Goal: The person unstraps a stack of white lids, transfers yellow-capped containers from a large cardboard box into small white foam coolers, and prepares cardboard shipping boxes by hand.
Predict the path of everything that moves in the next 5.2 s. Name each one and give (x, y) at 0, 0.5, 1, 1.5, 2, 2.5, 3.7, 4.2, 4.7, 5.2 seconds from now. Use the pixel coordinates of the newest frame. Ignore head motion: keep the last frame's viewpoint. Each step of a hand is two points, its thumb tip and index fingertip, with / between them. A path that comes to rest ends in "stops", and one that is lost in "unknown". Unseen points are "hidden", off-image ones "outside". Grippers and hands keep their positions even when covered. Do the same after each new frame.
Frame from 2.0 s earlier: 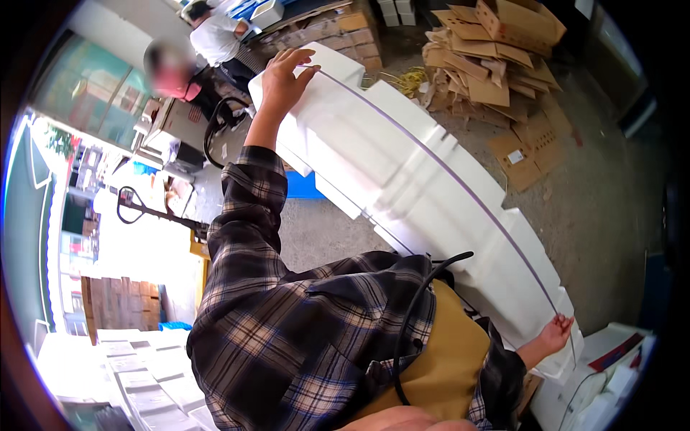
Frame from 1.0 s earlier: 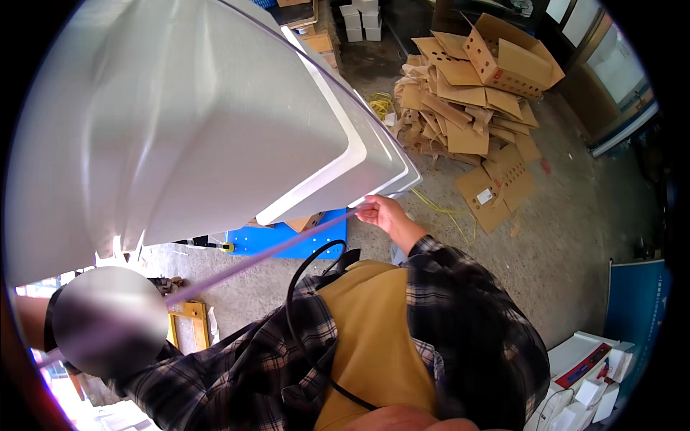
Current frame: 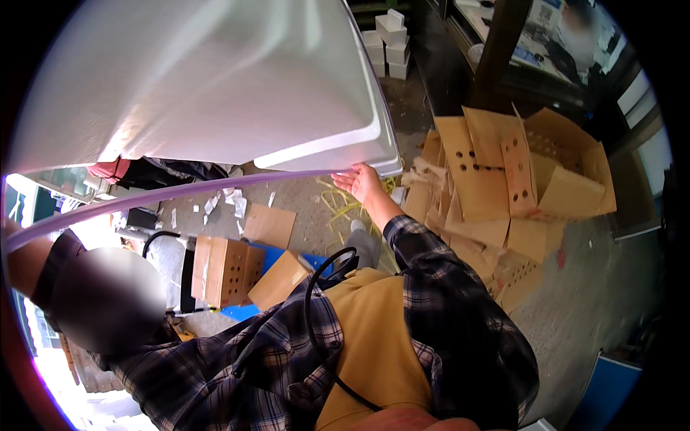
stack of white foam boxes: (248, 92) (405, 26) (399, 3) (404, 13) outside (383, 5) outside outside stops
purple strap: (194, 190) outside outside outside outside outside outside outside outside outside
left hand: (135, 76)/(159, 52) outside outside outside outside outside outside outside outside outside
right hand: (353, 164)/(343, 165) (400, 104)/(390, 115) (424, 41)/(411, 52) outside outside outside outside outside outside outside

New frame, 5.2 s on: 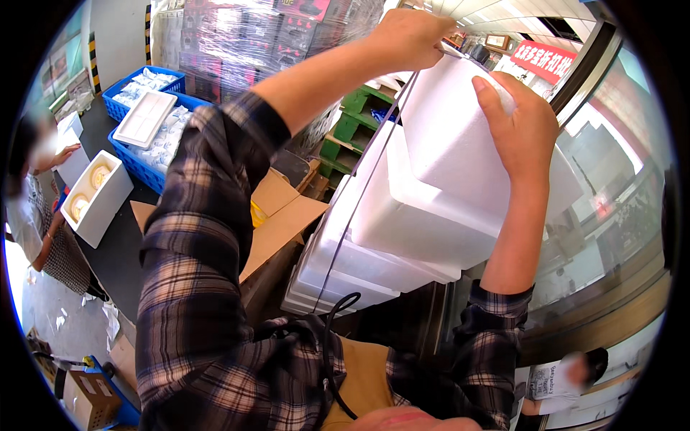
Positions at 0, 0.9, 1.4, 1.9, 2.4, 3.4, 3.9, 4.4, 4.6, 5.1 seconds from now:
stack of white foam boxes: (394, 232) (376, 241) (336, 256) stops
purple strap: (379, 156) (329, 199) (297, 215) (297, 198) hidden hidden (291, 164) stops
white foam cooler box: (464, 135) (446, 126) (444, 152) (432, 185) (115, 361) hidden hidden (113, 300) (127, 293) (138, 270)
white foam cooler box: (420, 221) (420, 221) (363, 220) (390, 230) (225, 285) (86, 316) (90, 262) (117, 212) stops
bunch of white foam lids: hidden hidden hidden hidden hidden (97, 247) (98, 196) (99, 182) stops
left hand: (431, 46)/(440, 31) (347, 135)/(352, 126) (289, 134)/(297, 113) (263, 186)/(277, 154) unknown
right hand: (476, 84)/(500, 81) (522, 89)/(541, 80) (391, 217)/(409, 210) (442, 200)/(465, 213) (164, 289)/(179, 295) (122, 340)/(122, 331) (104, 289)/(100, 275) (189, 315)/(176, 308) (205, 331)/(208, 318) (179, 291)/(184, 284)

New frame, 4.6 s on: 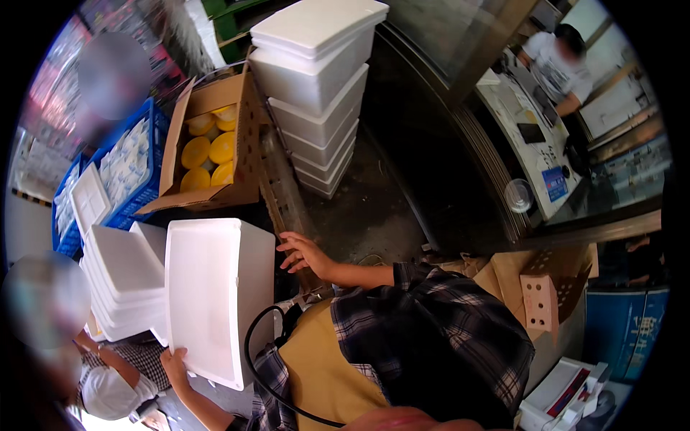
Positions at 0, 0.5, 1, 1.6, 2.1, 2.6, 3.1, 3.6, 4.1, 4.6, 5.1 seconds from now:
white foam cooler box: (216, 302) (201, 269) (175, 306) (175, 306) (175, 306) (175, 306) (175, 306) (175, 306) (219, 262) (179, 276) (163, 265)
white foam cooler box: (151, 242) (151, 242) (162, 302) (137, 309) (137, 319) (125, 303) (125, 303) (125, 303) (135, 299) (133, 312) (127, 297)
bunch of white foam lids: (121, 280) (121, 280) (130, 250) (104, 211) (103, 179) (90, 161) (90, 179) (90, 195) stops
left hand: (182, 350)/(182, 349) (197, 326)/(190, 322) (132, 293)/(132, 291) (102, 317)/(88, 281) (104, 312)/(70, 295) (84, 271)/(76, 263) (78, 255)/(76, 251) (76, 238)/(89, 234) (180, 317)/(165, 295) (170, 316)/(152, 305) (130, 290)/(127, 278)
right hand: (290, 240)/(281, 235) (242, 242)/(240, 235) (156, 243)/(153, 242) (121, 212)/(124, 204) (126, 229)/(130, 208) (99, 203)/(102, 187) (69, 179)/(77, 168) (136, 245)/(127, 221) (257, 269)/(257, 232) (203, 274)/(200, 241) (209, 181)/(201, 170)

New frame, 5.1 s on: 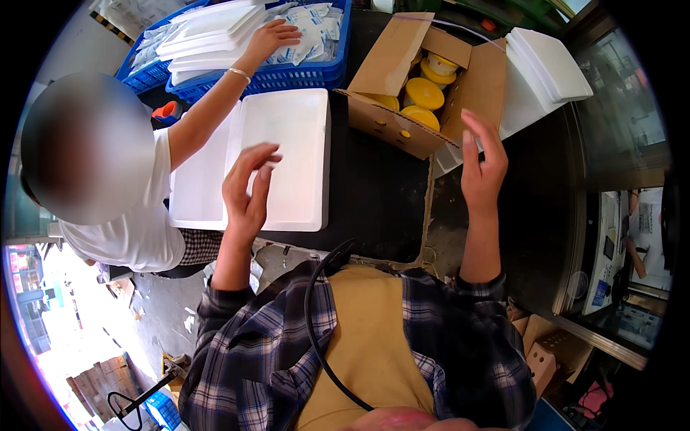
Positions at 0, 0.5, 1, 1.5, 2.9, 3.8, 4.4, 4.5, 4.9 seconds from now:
yellow-lidded tub: hidden (379, 104) (382, 110) (410, 60) (193, 133) (201, 141) stops
yellow-lidded tub: (420, 119) (420, 119) (404, 124) (427, 104) (226, 124) (227, 134) stops
yellow-lidded tub: (383, 102) (383, 102) (383, 102) (383, 102) (383, 102) (383, 102) (383, 102) (389, 76) (383, 80)
yellow-lidded tub: (424, 94) (424, 94) (424, 94) hidden hidden (424, 95) (420, 94) (422, 95) (408, 96)
left hand: (270, 165)/(274, 149) (381, 81)/(375, 73) (377, 123)/(389, 87) (410, 88)/(395, 28) (189, 112)/(189, 118) (395, 94)/(391, 86) (387, 63)/(378, 51) (388, 77)/(380, 61) (387, 72)/(380, 74)
right hand: (469, 133)/(468, 117) (417, 168)/(420, 139) (415, 124)/(416, 116) (406, 117)/(414, 96) (232, 101)/(240, 108) (412, 112)/(417, 106) (410, 111)/(415, 104) (401, 105)/(404, 98) (408, 96)/(411, 98)

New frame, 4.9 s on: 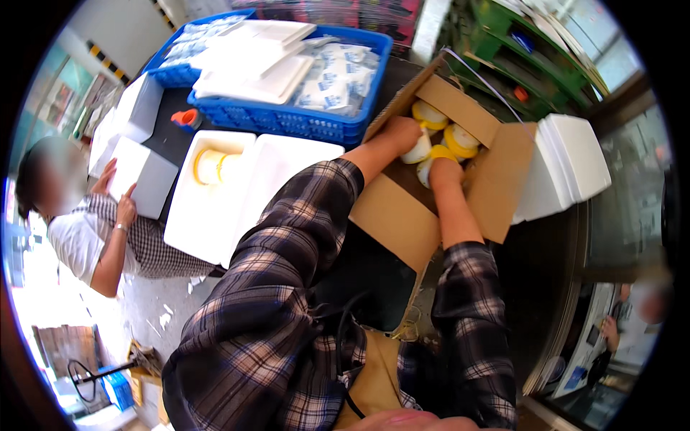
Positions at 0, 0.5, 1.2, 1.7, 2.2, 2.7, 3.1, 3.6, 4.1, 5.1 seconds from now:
yellow-lidded tub: (415, 145) (185, 159) (204, 208) (199, 209) stops
yellow-lidded tub: (436, 165) (353, 132) (229, 216) (227, 216) stops
yellow-lidded tub: (429, 114) hidden hidden hidden (426, 111) (437, 99) (373, 117) (268, 158) (292, 155) hidden
yellow-lidded tub: (461, 139) (461, 139) (461, 139) (461, 139) (461, 139) (461, 139) (464, 144) (387, 134) (343, 163) (326, 205)
left hand: (421, 137)/(414, 137) (163, 150)/(181, 147) (194, 183)/(187, 183) (477, 131)/(468, 134) (466, 120)/(462, 117) (445, 114)/(442, 100) (339, 90)/(346, 97) (231, 145)/(242, 142) (260, 135)/(269, 130) (464, 154)/(465, 135)
right hand: (435, 166)/(438, 168) (388, 141)/(382, 146) (233, 219)/(255, 226) (473, 150)/(474, 154) (427, 202)/(425, 204) (456, 139)/(455, 137) (479, 129)/(482, 130) (424, 137)/(415, 138) (358, 170)/(354, 181) (422, 222)/(432, 216)

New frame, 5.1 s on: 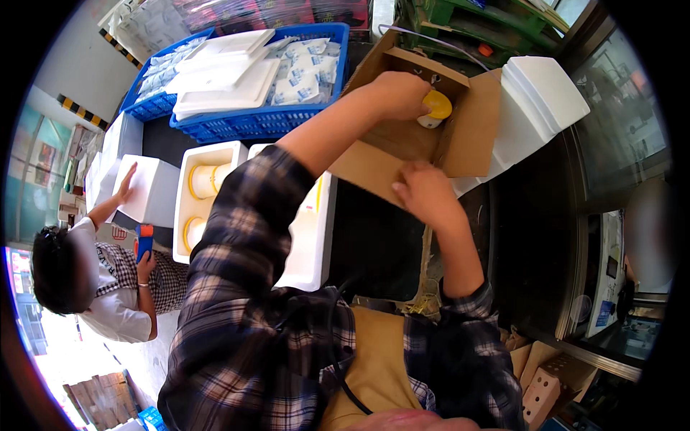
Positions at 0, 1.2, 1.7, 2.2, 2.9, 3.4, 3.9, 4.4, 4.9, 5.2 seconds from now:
cardboard box with holes: (418, 121) (418, 121) (418, 121) (418, 121) (423, 126) (411, 171) (433, 227) (408, 207) (431, 217) (423, 230)
yellow-lidded tub: hidden (198, 225) (236, 229) (258, 250) (269, 261) stops
yellow-lidded tub: (434, 109) (433, 108) (396, 113) (301, 247) (299, 262) stops
left hand: (423, 111)/(420, 95) (169, 233)/(182, 219) (212, 225)/(219, 210) (248, 237)/(249, 226) (333, 165)/(327, 122) (391, 81)/(352, 85) (359, 269)/(339, 261) (351, 260)/(343, 259) (419, 274)/(420, 271) (414, 291)/(417, 287)
right hand: (402, 183)/(411, 176) (427, 111)/(431, 108) (427, 112)/(424, 116) (319, 243)/(326, 253) (437, 199)/(465, 172) (503, 163)/(506, 137) (449, 319)/(451, 298) (435, 306)/(429, 291) (455, 284)/(458, 274) (462, 262)/(467, 254)

